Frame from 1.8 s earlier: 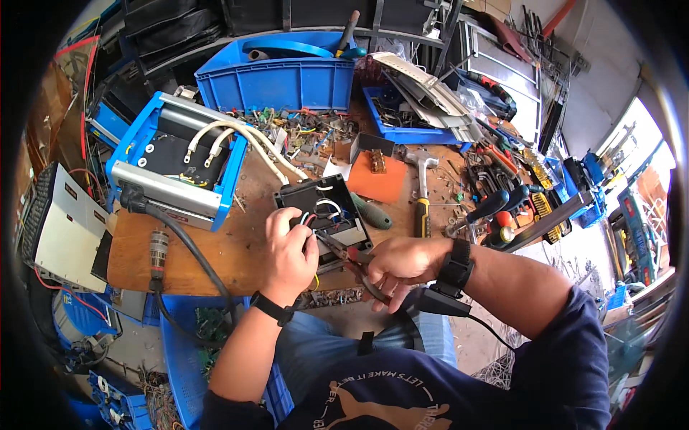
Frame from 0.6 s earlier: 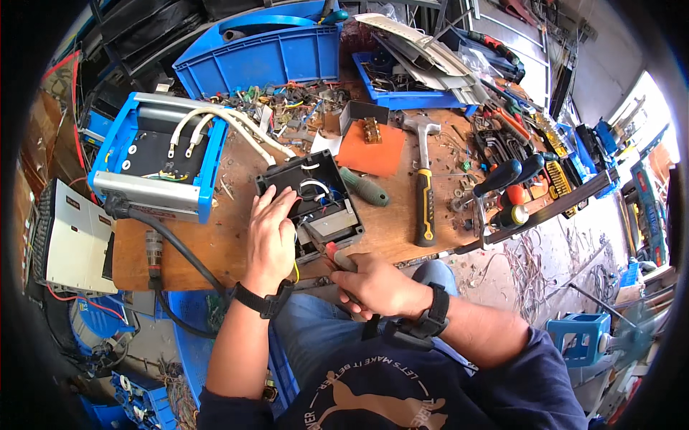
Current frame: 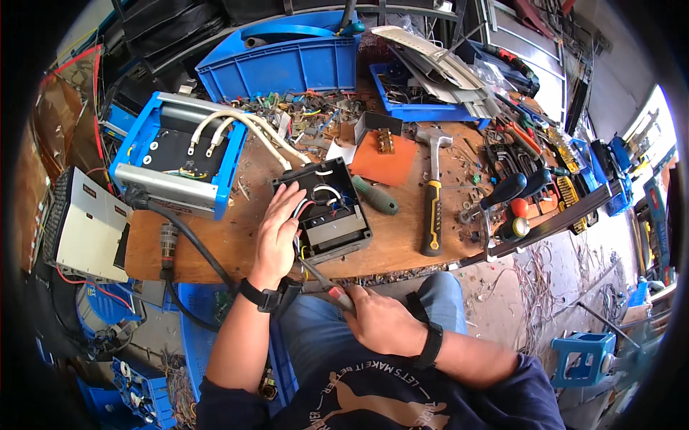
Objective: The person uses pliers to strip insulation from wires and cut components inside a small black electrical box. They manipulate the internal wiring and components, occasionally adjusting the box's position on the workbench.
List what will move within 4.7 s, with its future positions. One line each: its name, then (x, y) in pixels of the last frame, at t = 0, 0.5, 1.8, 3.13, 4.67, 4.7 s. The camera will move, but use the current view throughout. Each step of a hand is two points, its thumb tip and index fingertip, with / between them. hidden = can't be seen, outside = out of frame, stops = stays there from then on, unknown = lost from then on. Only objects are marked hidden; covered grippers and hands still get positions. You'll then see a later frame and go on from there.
red-and-grey needle-nose pliers: (334, 290) (387, 304) (420, 299) (417, 302) (424, 290) (425, 285)
left hand: (292, 221)/(302, 195) (295, 214)/(261, 188) (274, 227)/(279, 224) (292, 213)/(281, 223) (275, 216)/(247, 202) (277, 216)/(249, 204)
right hand: (349, 315)/(351, 291) (395, 329)/(390, 312) (422, 323)/(415, 310) (422, 325)/(415, 308) (417, 319)/(410, 306) (417, 315)/(410, 302)

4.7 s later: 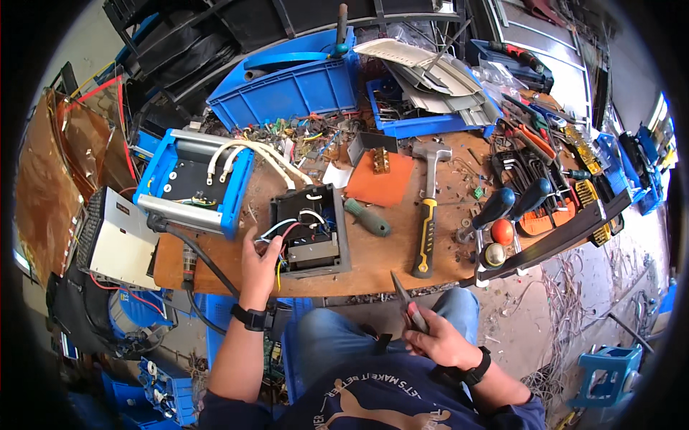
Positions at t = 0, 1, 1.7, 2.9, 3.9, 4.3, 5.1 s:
black electrical box with wires: (310, 231) (312, 231) (311, 231) (301, 250) (306, 246) (307, 236) (310, 232)
red-and-grey needle-nose pliers: (410, 307) (397, 238) stops
blue cylindrical component with white leads: (322, 225) (331, 225) (330, 225) hidden (337, 255) (359, 250) (368, 236)
left hand: (277, 238)/(256, 227) (290, 235)/(280, 233) (293, 235)/(284, 233) (291, 268)/(270, 250) (290, 257)/(279, 244) (291, 248)/(280, 238) (293, 237)/(287, 234)
right hand: (407, 336)/(404, 321) (421, 273)/(416, 253) (341, 233)/(354, 210) (318, 257)/(323, 244) (346, 303)/(331, 296) (361, 292)/(348, 286) (362, 270)/(355, 253)

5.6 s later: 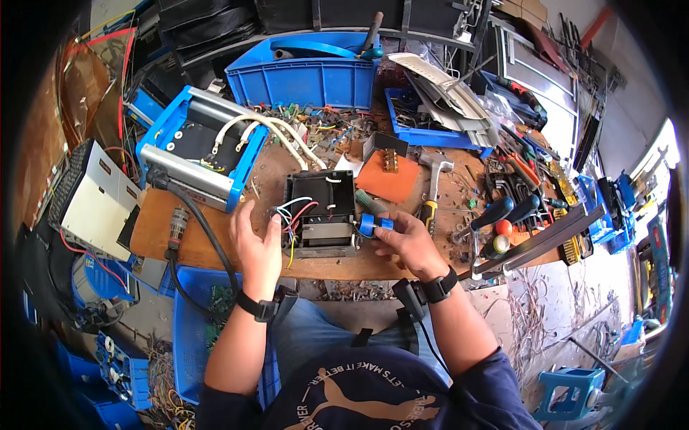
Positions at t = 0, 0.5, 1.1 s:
blue cylindrical component with white leads: (375, 226) (338, 198) (303, 202)
left hand: (274, 218)/(256, 205) (343, 206)/(337, 184) (307, 208)/(307, 191)
right hand: (376, 228)/(378, 215) (337, 208)/(337, 184) (408, 259)/(416, 240)

